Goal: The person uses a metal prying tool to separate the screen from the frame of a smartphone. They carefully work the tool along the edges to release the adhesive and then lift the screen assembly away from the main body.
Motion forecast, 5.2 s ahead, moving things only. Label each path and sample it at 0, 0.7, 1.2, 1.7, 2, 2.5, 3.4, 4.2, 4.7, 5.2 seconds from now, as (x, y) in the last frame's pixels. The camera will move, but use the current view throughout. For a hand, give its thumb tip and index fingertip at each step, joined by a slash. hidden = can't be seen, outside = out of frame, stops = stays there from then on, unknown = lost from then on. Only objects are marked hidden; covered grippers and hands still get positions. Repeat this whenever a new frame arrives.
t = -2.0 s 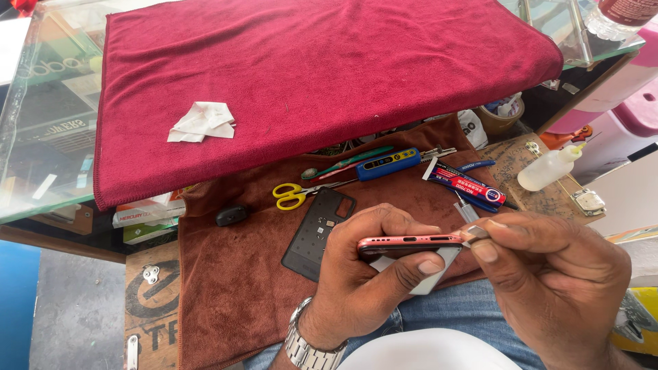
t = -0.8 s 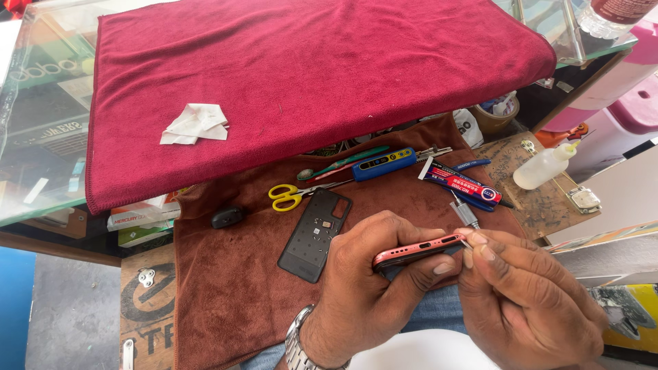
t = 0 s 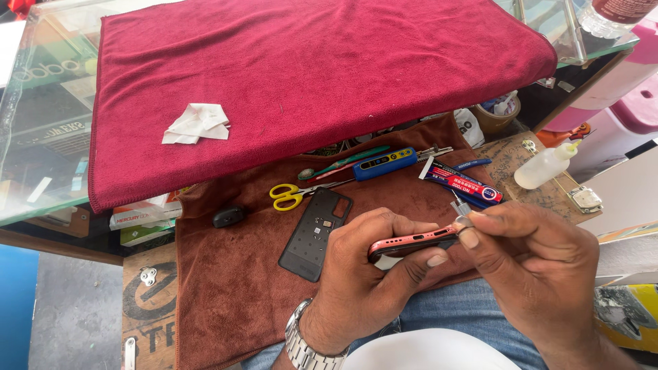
red-framed smartphone: (413, 247) (391, 254) (392, 246) (395, 240) (387, 235) (406, 244) (406, 241) (414, 253) (403, 247) (410, 230)
flat metal prying tool: (462, 224) (437, 228) (436, 223) (440, 227) (448, 239) (441, 227) (428, 231) (446, 231) (452, 245) (464, 236)
left hand: (442, 258)/(437, 234) (379, 218)/(384, 203) (390, 218)/(391, 203) (410, 224)/(405, 206) (410, 224)/(397, 212) (421, 254)/(401, 231) (425, 255)/(408, 233) (432, 265)/(420, 230) (415, 242)/(402, 201) (436, 265)/(403, 172)
right hand: (475, 239)/(475, 220) (446, 247)/(448, 227) (444, 242)/(449, 225) (442, 242)/(453, 226) (455, 249)/(469, 236) (462, 241)/(462, 218) (446, 235)/(451, 221) (469, 241)/(467, 223) (434, 256)/(416, 244) (444, 245)/(433, 224)

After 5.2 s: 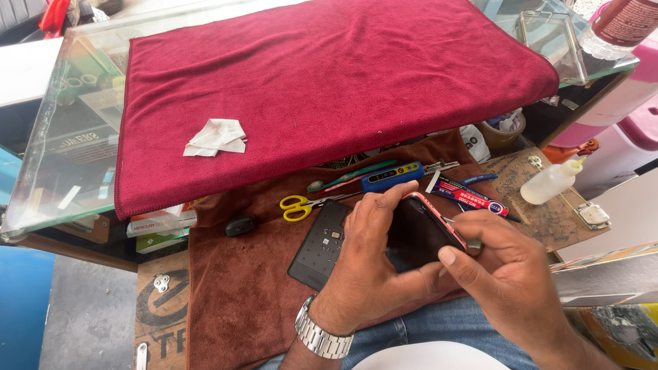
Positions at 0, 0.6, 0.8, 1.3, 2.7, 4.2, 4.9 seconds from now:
red-framed smartphone: (419, 238) (419, 263) (425, 268) (424, 270) (439, 197) (397, 220) (430, 232)
flat metal prying tool: (472, 246) (466, 238) (471, 236) (477, 245) (524, 224) hidden hidden
left hand: (444, 272)/(413, 183) (458, 317)/(460, 204) (464, 317)/(463, 206) (458, 321)/(466, 211) (450, 243)/(334, 166) (447, 257)/(386, 178) (441, 261)/(414, 182)
right hand: (452, 254)/(442, 233) (469, 273)/(436, 236) (470, 269)/(441, 234) (472, 273)/(450, 247) (489, 226)/(488, 211) (454, 289)/(442, 269) (451, 270)/(441, 244)

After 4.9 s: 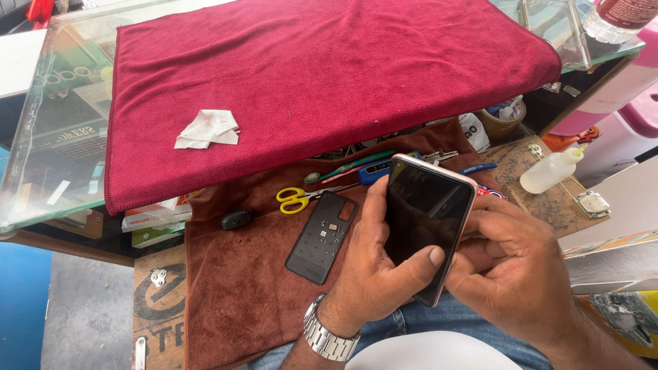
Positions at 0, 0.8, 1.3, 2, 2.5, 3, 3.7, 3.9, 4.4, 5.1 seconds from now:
red-framed smartphone: (426, 224) (395, 213) (389, 210) (367, 220) (364, 224) (366, 227) (376, 231) (376, 225) (420, 242) (432, 233)
flat metal prying tool: hidden (426, 209) (418, 218) (407, 229) (402, 246) (388, 250) (389, 253) (393, 242) (456, 207) (477, 214)
left hand: (436, 254)/(410, 172) (428, 240)/(386, 166) (425, 256)/(367, 164) (363, 210)/(354, 159) (307, 188)/(378, 179) (315, 188)/(387, 195) (329, 186)/(398, 198) (324, 191)/(387, 192) (417, 221)/(396, 177) (445, 264)/(417, 169)
right hand: (447, 263)/(437, 236) (446, 263)/(425, 219) (437, 280)/(424, 249) (421, 285)/(407, 239) (412, 274)/(394, 251) (413, 279)/(388, 256) (423, 285)/(394, 268) (422, 284)/(396, 259) (451, 233)/(435, 194) (453, 237)/(448, 200)

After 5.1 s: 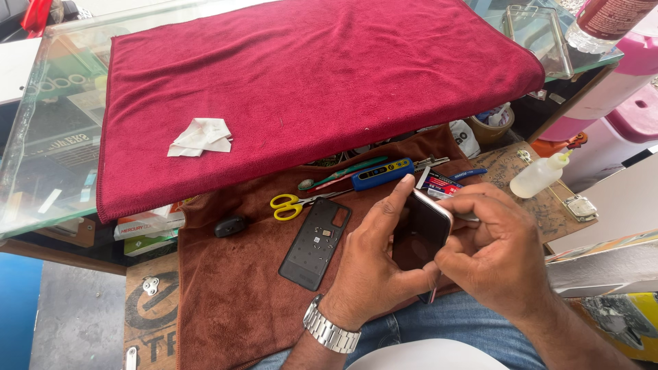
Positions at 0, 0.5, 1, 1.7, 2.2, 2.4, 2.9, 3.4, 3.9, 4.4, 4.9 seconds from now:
red-framed smartphone: (423, 236) (426, 240) (420, 224) (360, 228) (370, 233) (374, 237) (370, 236) (361, 235) (364, 225) (375, 210) (376, 208)
flat metal prying tool: (466, 217) (453, 214) (428, 226) (394, 243) (404, 229) (421, 240) (417, 248) (409, 254) (407, 240) (420, 223) (416, 225)
left hand: (436, 266)/(407, 174) (449, 278)/(428, 187) (396, 253)/(406, 176) (340, 200)/(334, 182) (388, 219)/(356, 190) (404, 229)/(367, 193) (403, 235)/(363, 198) (379, 219)/(347, 192) (357, 203)/(332, 185) (407, 228)/(357, 175) (397, 231)/(357, 175)
right hand: (443, 240)/(437, 204) (469, 242)/(458, 225) (434, 233)/(418, 215) (418, 275)/(388, 255) (413, 271)/(393, 240) (414, 267)/(396, 245) (414, 281)/(390, 247) (415, 295)/(380, 242) (422, 280)/(401, 245) (431, 268)/(416, 229) (427, 270)/(413, 232)

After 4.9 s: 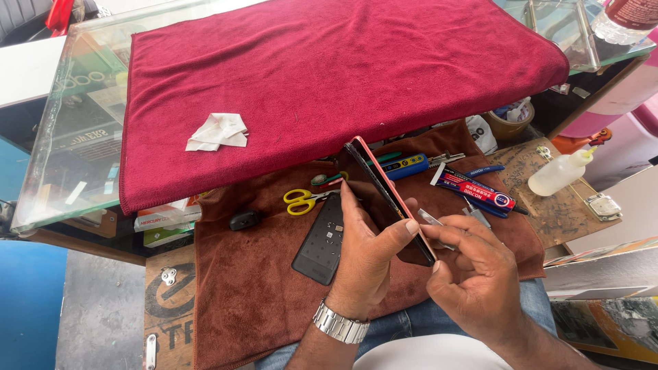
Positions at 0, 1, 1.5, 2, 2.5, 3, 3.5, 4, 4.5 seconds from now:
red-framed smartphone: (390, 202) (363, 227) (370, 203) (396, 204) (392, 213) (392, 213) (390, 213) (356, 212) (357, 213)
flat metal prying tool: (431, 220) (503, 226) (447, 230) hidden hidden hidden hidden (407, 219) (400, 231)
left hand: (412, 224)/(371, 169) (321, 263)/(402, 178) (377, 224)/(380, 168) (412, 229)/(386, 176) (411, 233)/(382, 185) (407, 232)/(379, 190) (401, 228)/(381, 192) (326, 228)/(385, 174) (326, 234)/(390, 175)
right hand: (441, 265)/(427, 227) (445, 284)/(487, 226) (429, 283)/(446, 231) (435, 267)/(403, 219) (417, 262)/(387, 218) (412, 261)/(385, 219) (409, 255)/(385, 221) (410, 269)/(404, 227) (396, 278)/(392, 241)

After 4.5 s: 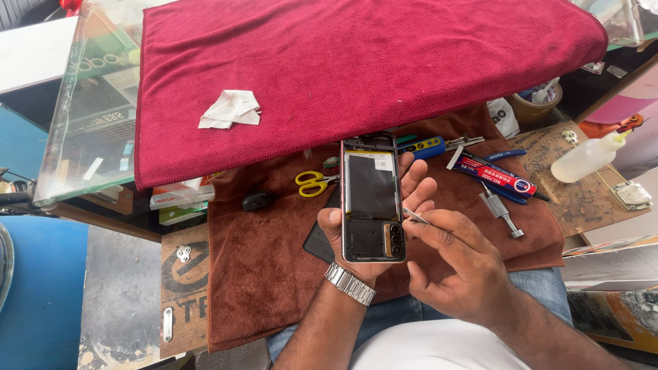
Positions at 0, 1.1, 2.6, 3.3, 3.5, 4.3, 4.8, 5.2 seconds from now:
red-framed smartphone: (371, 197) (385, 192) (397, 200) (411, 200) (388, 201) (364, 203) (363, 208) (364, 198)
flat metal prying tool: (416, 217) (421, 209) (425, 215) (423, 202) (423, 198) (432, 229) (424, 242) (434, 219)
left hand: (339, 218)/(407, 158) (363, 193)/(403, 165) (413, 222)/(397, 164) (418, 232)/(399, 163) (387, 226)/(390, 158) (297, 180)/(377, 154) (306, 181)/(369, 177) (289, 191)/(379, 161)
right hand: (410, 265)/(408, 226) (421, 243)/(417, 216) (430, 252)/(418, 207) (430, 252)/(412, 222) (419, 261)/(417, 197) (429, 255)/(423, 235) (421, 278)/(417, 254) (424, 245)/(422, 220)

